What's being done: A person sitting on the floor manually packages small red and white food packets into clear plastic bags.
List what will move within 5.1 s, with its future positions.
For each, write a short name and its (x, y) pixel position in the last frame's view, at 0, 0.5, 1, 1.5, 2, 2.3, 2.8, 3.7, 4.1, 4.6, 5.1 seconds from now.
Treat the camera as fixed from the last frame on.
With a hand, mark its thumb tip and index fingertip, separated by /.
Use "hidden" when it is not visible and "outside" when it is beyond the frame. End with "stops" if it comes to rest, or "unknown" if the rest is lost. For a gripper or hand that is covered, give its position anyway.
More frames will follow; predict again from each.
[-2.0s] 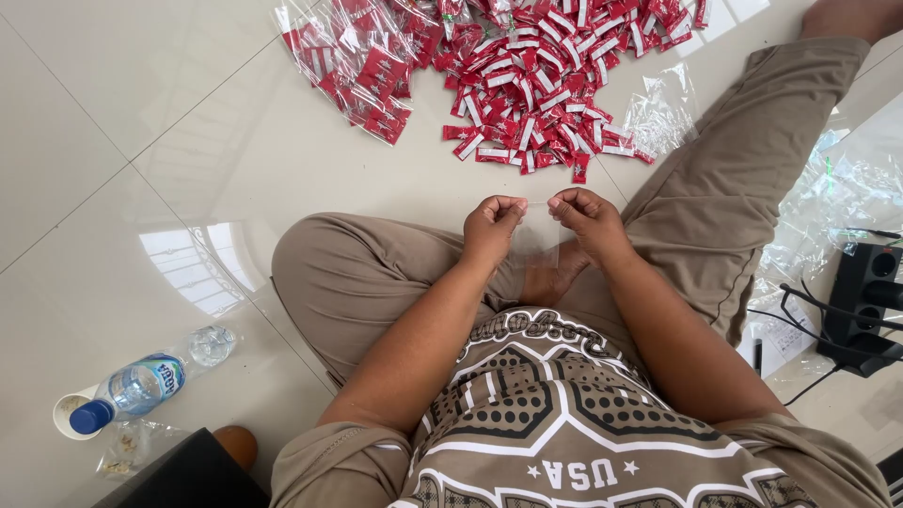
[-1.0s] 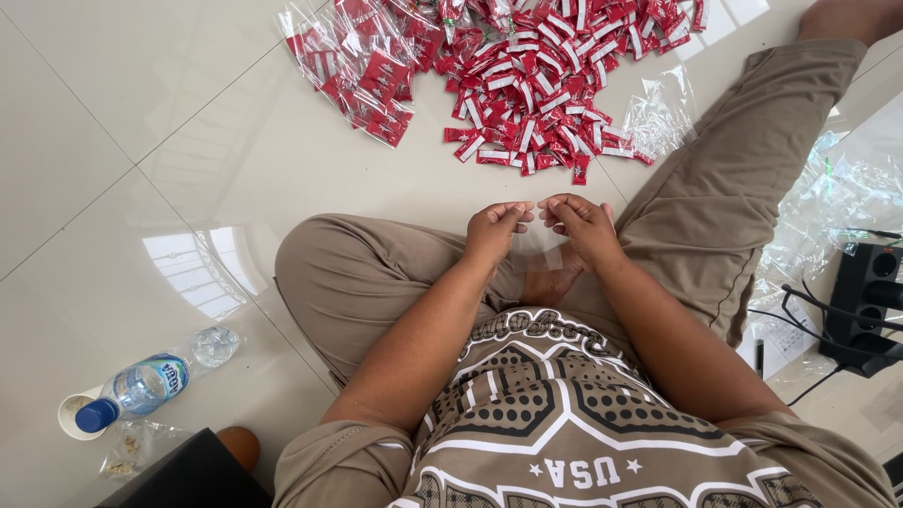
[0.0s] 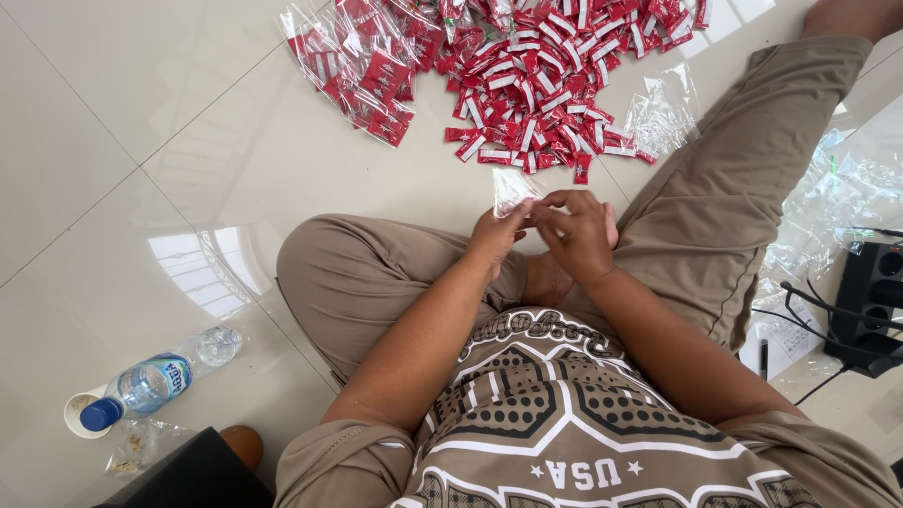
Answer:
small clear plastic bag: (515, 193) (517, 192) (528, 202) (507, 204) (507, 201) (529, 202) (531, 213) (501, 214) (487, 207) (490, 210) (490, 199)
red and white food packet: (581, 169) (581, 169) (581, 169) (581, 169) (581, 169) (581, 169) (581, 169) (581, 169) (581, 172) (588, 171) (523, 202)
left hand: (529, 203)/(527, 199) (522, 201)/(534, 194) (523, 205)/(520, 202) (518, 203)/(519, 199) (518, 201)/(518, 199) (539, 215)/(536, 206) (503, 185)/(519, 186) (485, 184)/(486, 167) (464, 178)/(464, 164) (495, 186)/(484, 168) (518, 197)/(504, 178)
right hand: (538, 217)/(532, 214) (557, 199)/(557, 197) (551, 199)/(553, 200) (555, 196)/(555, 188) (558, 208)/(549, 186) (552, 235)/(540, 198) (541, 253)/(526, 215) (516, 266)/(500, 215) (589, 186)/(580, 173) (578, 178)/(584, 168) (531, 211)/(534, 202)

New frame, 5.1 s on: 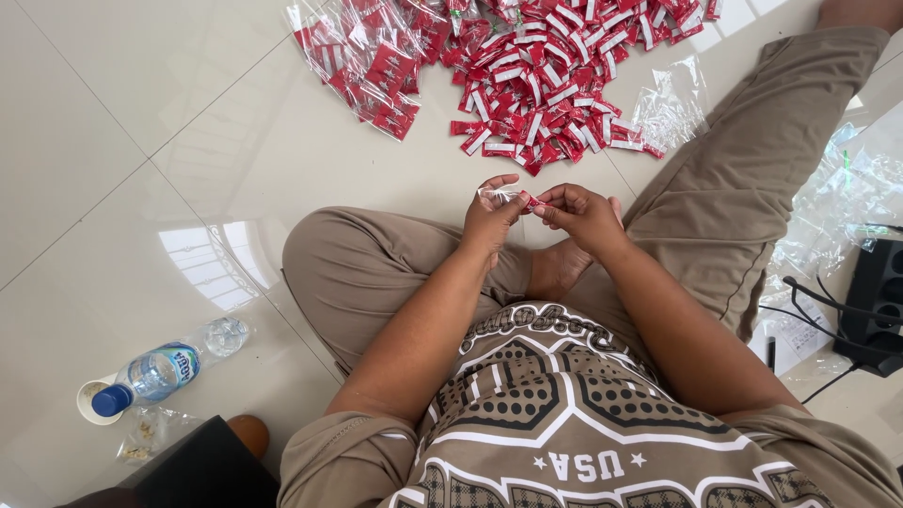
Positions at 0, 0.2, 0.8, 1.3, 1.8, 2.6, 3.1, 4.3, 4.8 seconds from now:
small clear plastic bag: (498, 199) (495, 197) (488, 198) (480, 196) (497, 200) (516, 206) (484, 201) stops
red and white food packet: (532, 203) (535, 201) (552, 188) (524, 215) (507, 196) (518, 186) (475, 186) stops
red and white food packet: hidden hidden hidden hidden hidden hidden hidden (544, 190) (544, 211)
left hand: (527, 198)/(513, 178) (523, 195)/(510, 176) (482, 162)/(477, 157) (458, 166)/(457, 163) (484, 172)/(486, 154) (512, 189)/(524, 181) (470, 193)/(471, 177) (474, 189)/(472, 169) (470, 190)/(471, 169)
right hand: (540, 212)/(543, 203) (539, 204)/(542, 195) (567, 188)/(572, 177) (537, 219)/(540, 212) (532, 226)/(522, 206) (543, 236)/(527, 209) (549, 236)/(526, 214) (553, 193)/(551, 183) (544, 220)/(553, 207)

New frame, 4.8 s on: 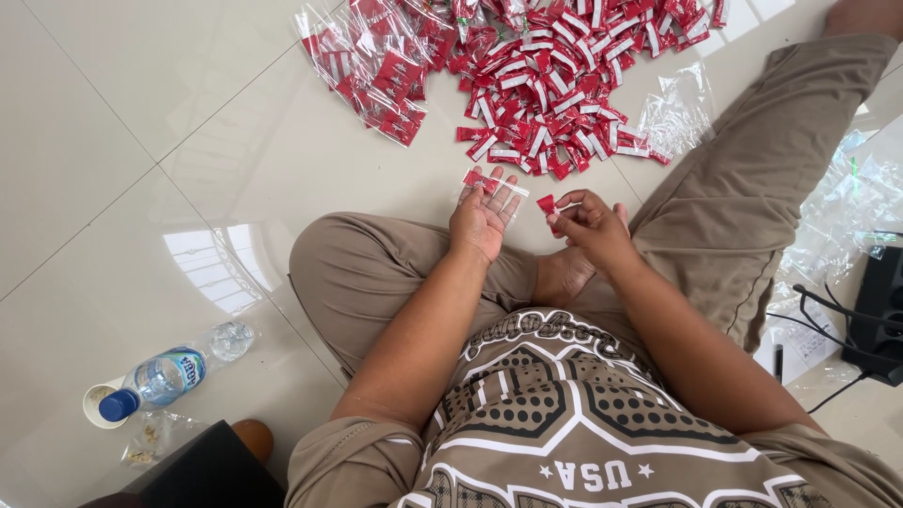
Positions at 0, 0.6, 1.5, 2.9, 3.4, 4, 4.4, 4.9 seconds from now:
small clear plastic bag: (492, 195) (510, 202) (523, 199) (498, 199) (506, 205) (504, 199) (504, 194) (500, 191)
red and white food packet: (481, 181) (503, 184) (516, 180) (489, 183) (497, 187) (497, 183) (497, 178) (493, 176)
red and white food packet: (550, 210) (532, 211) (510, 193) (485, 195) (494, 199) (493, 194) (493, 190) (489, 187)
red and white food packet: hidden hidden hidden hidden hidden hidden (627, 138) (561, 205)
left hand: (475, 188)/(477, 168) (499, 189)/(502, 169) (490, 172)/(520, 165) (471, 186)/(479, 174) (477, 187)/(490, 174) (478, 186)/(489, 171) (476, 180)/(488, 163) (471, 176)/(485, 155)
right hand: (550, 220)/(560, 206) (530, 226)/(546, 218) (545, 225)/(528, 214) (583, 204)/(562, 193) (603, 162)/(609, 148) (601, 158)/(615, 146) (632, 151)/(632, 141) (576, 203)/(569, 197)

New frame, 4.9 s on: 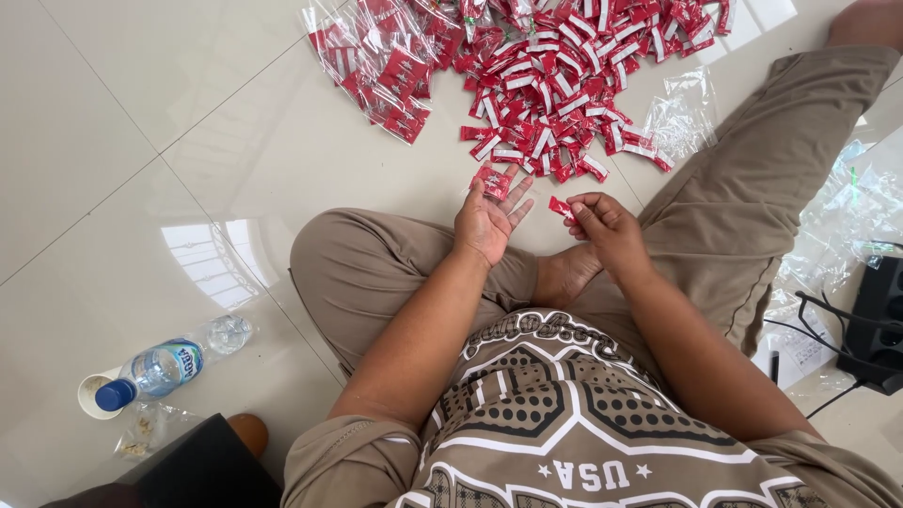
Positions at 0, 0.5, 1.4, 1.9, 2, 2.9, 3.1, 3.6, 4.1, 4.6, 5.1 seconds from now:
small clear plastic bag: (501, 193) (513, 194) (525, 193) (537, 200) stops
red and white food packet: (494, 178) (505, 179) (516, 173) (528, 178) (531, 178) (534, 181) (532, 181) (531, 180) (540, 178) (539, 179) (530, 184)
red and white food packet: (490, 189) (502, 190) (514, 186) (524, 190) (527, 190) (528, 192) (525, 192) (524, 192) (530, 188) (529, 189) (522, 194)
red and white food packet: (562, 207) (529, 215) (511, 201) (520, 201) (522, 203) (522, 205) (519, 207) (518, 206) (524, 204) (522, 208) (521, 213)
left hand: (472, 177)/(487, 158) (483, 177)/(502, 158) (490, 173)/(517, 155) (507, 172)/(542, 174) (509, 176)/(539, 162) (516, 178)/(548, 178) (516, 177)/(544, 174) (516, 181)/(533, 174) (528, 198)/(521, 178) (526, 195)/(523, 178) (520, 195)/(518, 190)
right hand: (576, 205)/(569, 200) (550, 219)/(556, 216) (538, 237)/(528, 217) (539, 248)/(522, 209) (542, 240)/(530, 218) (556, 239)/(528, 213) (564, 236)/(539, 207) (563, 234)/(534, 211) (567, 230)/(556, 212) (564, 230)/(548, 206) (565, 229)/(533, 204)

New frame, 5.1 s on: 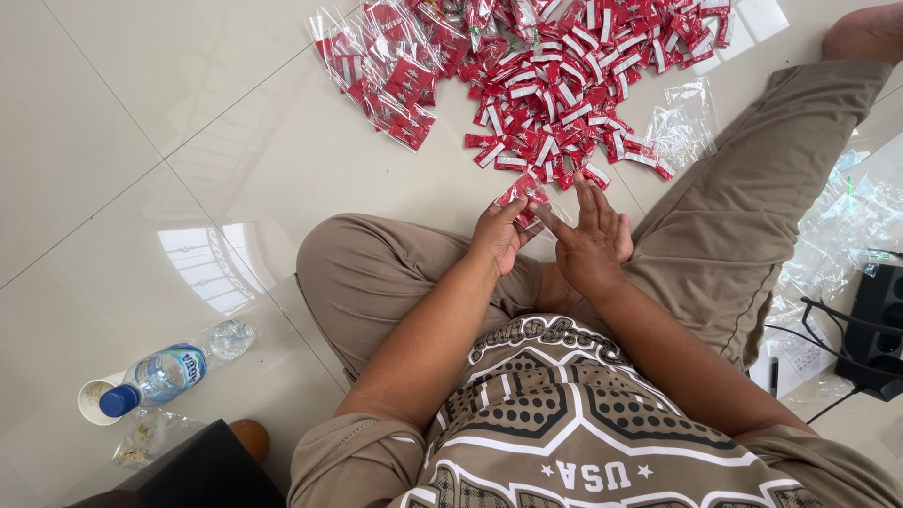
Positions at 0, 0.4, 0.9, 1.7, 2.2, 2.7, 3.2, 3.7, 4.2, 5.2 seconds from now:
small clear plastic bag: (535, 206) (538, 212) (537, 210) (545, 209) (546, 210) (546, 210) (540, 204) (545, 205) (540, 203) (556, 207)
red and white food packet: (523, 198) (527, 206) (526, 207) (532, 206) (536, 209) (536, 209) (532, 204) (533, 205) (532, 205) (549, 206)
red and white food packet: (522, 216) (523, 223) (526, 222) (532, 222) (536, 224) (540, 224) (534, 218) (535, 220) (535, 219) (552, 220)
left hand: (522, 198)/(519, 193) (525, 198)/(520, 197) (525, 201)/(518, 198) (529, 199)/(525, 197) (536, 205)/(529, 201) (539, 208)/(531, 201) (531, 201)/(524, 195) (526, 193)/(525, 192) (526, 199)/(523, 194) (542, 207)/(539, 195)
right hand: (566, 233)/(534, 208) (561, 234)/(546, 217) (570, 234)/(557, 228) (575, 232)/(548, 206) (575, 235)/(545, 203) (568, 239)/(550, 202) (572, 234)/(550, 212) (572, 230)/(562, 221) (561, 229)/(556, 206) (569, 208)/(571, 200)

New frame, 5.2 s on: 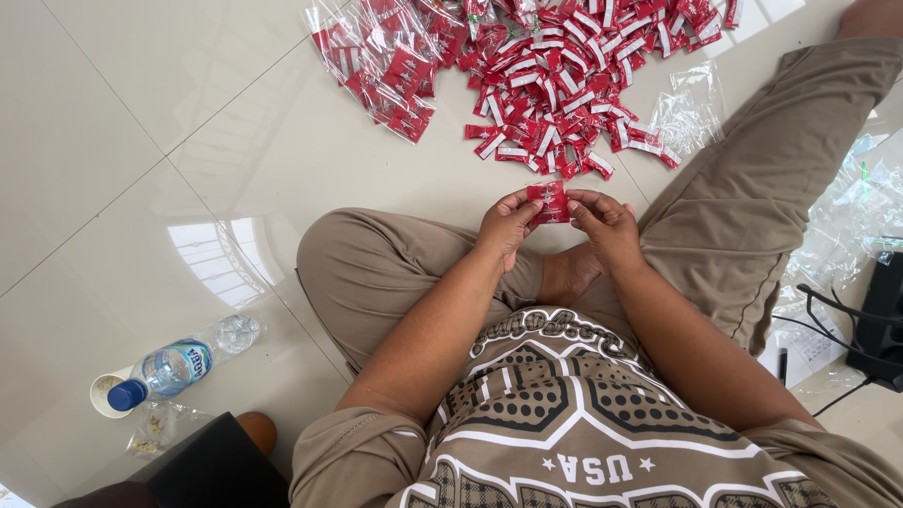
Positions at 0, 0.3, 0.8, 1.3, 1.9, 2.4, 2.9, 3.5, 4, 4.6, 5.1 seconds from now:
red and white food packet: (552, 216) (551, 217) (550, 218) (544, 219) (540, 221) (543, 222) (534, 216) (549, 225) (546, 224) stops
left hand: (542, 203)/(539, 191) (540, 202)/(535, 190) (543, 203)/(536, 193) (533, 197)/(531, 194) (535, 198)/(529, 190) (536, 203)/(531, 192) (525, 198)/(521, 184) (545, 209)/(540, 192) (540, 207)/(537, 191) (542, 209)/(543, 191) (537, 204)/(535, 187)
right hand: (569, 203)/(571, 194) (563, 206)/(572, 186) (559, 208)/(567, 191) (556, 211)/(563, 198) (553, 214)/(560, 202) (570, 200)/(570, 192) (589, 217)/(569, 191) (571, 207)/(576, 206) (567, 206)/(570, 205) (563, 206)/(568, 205) (559, 210)/(564, 208)

